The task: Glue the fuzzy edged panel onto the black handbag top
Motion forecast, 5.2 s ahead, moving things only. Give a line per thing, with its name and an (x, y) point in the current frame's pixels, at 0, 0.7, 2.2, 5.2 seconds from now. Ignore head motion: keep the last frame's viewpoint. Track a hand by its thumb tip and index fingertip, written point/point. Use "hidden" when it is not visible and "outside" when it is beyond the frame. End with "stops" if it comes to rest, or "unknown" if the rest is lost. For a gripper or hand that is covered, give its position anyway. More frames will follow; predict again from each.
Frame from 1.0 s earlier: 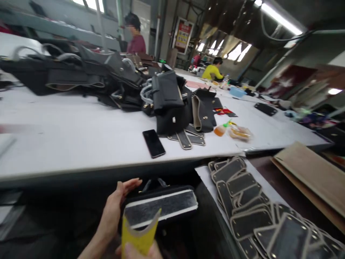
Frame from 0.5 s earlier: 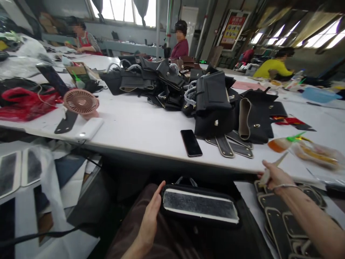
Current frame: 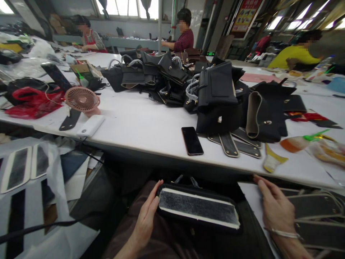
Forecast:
black handbag: (198, 209) (191, 205) stops
left hand: (154, 195)/(158, 182) (159, 194)/(160, 181) (163, 183)/(165, 183) (158, 188)/(166, 181)
right hand: (256, 180)/(255, 176) (238, 206)/(226, 193) (227, 195)/(218, 192) unknown

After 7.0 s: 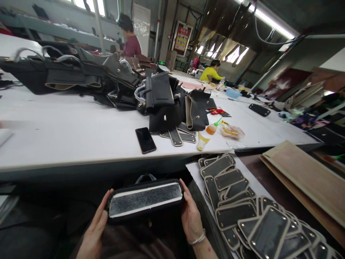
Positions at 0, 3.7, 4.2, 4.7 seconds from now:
black handbag: (146, 201) (147, 194) stops
black base panel with metal feet: hidden (209, 218) (155, 228) (150, 202)
left hand: (104, 204)/(108, 192) (156, 214)/(155, 188) unknown
right hand: (186, 192)/(181, 181) (213, 203)/(209, 199) (190, 229)/(190, 226) (180, 185)/(183, 196)

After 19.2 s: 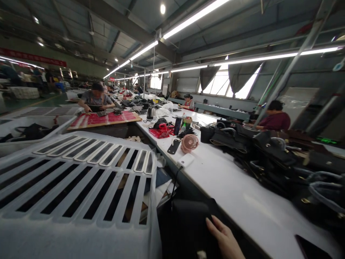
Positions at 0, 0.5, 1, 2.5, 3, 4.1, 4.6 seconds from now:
black handbag: (191, 230) outside outside outside outside outside outside
right hand: (207, 214)/(202, 214) outside/(219, 258) outside outside outside outside unknown

